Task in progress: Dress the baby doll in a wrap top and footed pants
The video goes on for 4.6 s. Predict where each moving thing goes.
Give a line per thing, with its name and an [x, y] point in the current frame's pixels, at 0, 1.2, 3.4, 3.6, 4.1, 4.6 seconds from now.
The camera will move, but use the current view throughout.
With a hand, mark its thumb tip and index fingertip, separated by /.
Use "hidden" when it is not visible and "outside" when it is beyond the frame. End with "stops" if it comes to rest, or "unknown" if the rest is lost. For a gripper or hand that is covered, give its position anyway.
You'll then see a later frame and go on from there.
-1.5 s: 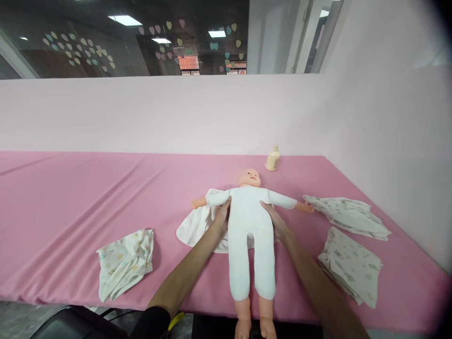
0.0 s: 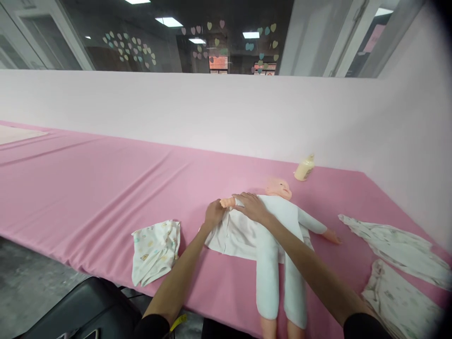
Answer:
white patterned wrap top: [242, 234] [245, 222] [247, 224] [248, 224] [248, 223] [252, 220]
left hand: [227, 206]/[224, 208] [230, 215]/[223, 211] [234, 206]/[236, 212] unknown
right hand: [234, 207]/[233, 197] [259, 198]/[253, 195] [253, 201]/[250, 200] [253, 201]/[250, 199] [255, 200]/[251, 197] [261, 207]/[255, 201]

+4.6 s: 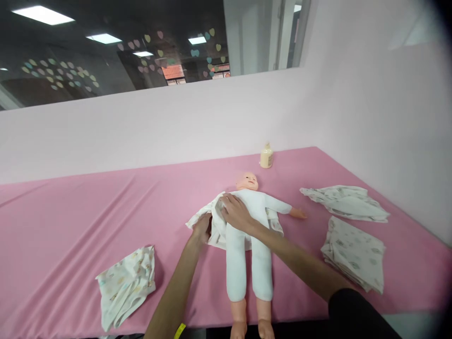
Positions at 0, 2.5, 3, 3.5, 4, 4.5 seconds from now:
baby doll with white cloth body: [249, 223] [241, 223] stops
white patterned wrap top: [220, 221] hidden [260, 215] stops
left hand: [215, 213]/[214, 217] [274, 200]/[277, 192] [283, 200]/[276, 197] [279, 202]/[271, 200] [270, 205]/[273, 199] [268, 199]/[269, 201]

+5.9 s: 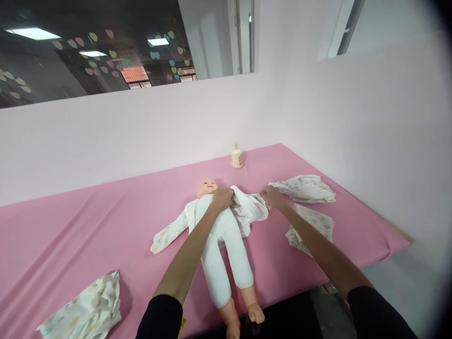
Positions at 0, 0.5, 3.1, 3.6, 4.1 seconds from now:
white patterned wrap top: [237, 209] [236, 208] [222, 209] [215, 216] [214, 219]
left hand: [233, 202]/[231, 199] [234, 202]/[231, 198] [234, 199]/[236, 199] [197, 221]/[191, 219] [183, 228]/[185, 236]
right hand: [261, 193]/[263, 200] [259, 191]/[258, 194] [239, 212]/[238, 212] [237, 216]/[244, 217] [228, 214]/[225, 209]

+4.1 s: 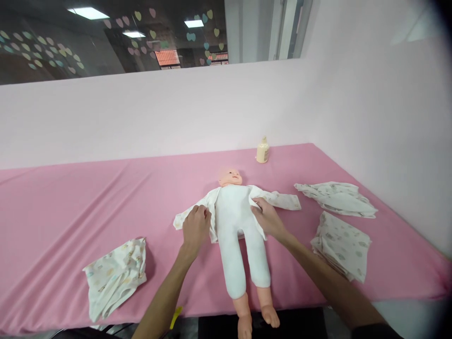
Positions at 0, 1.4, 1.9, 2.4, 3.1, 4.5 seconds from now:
left hand: [206, 212]/[207, 220] [229, 203]/[224, 209] [220, 189]/[220, 192] [225, 186]/[224, 184] [220, 185]/[218, 186] [211, 183]/[212, 185]
right hand: [252, 208]/[249, 202] [238, 196]/[245, 191] [241, 184]/[242, 183] [240, 181]/[237, 184] [242, 182]/[242, 178] [251, 183]/[253, 186]

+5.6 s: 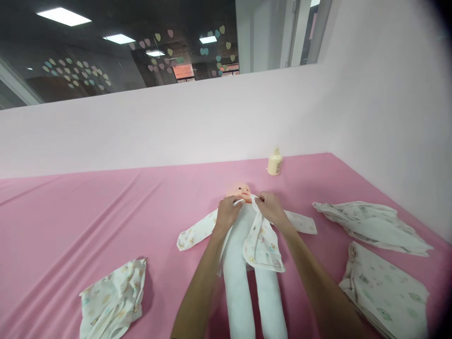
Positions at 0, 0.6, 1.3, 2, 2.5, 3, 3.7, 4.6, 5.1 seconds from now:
left hand: [242, 201]/[244, 202] [234, 204]/[239, 203] [232, 202]/[231, 209] [238, 196]/[236, 204] [239, 197]/[235, 205] [240, 199]/[242, 202] [240, 201]/[244, 203] [243, 202]/[249, 207] [241, 201]/[245, 209]
right hand: [258, 199]/[263, 204] [252, 200]/[258, 206] [251, 198]/[258, 206] [249, 199]/[254, 207] [250, 200]/[255, 207] [251, 200]/[256, 206] [249, 198]/[253, 207] [247, 198]/[242, 201] [243, 200]/[239, 204]

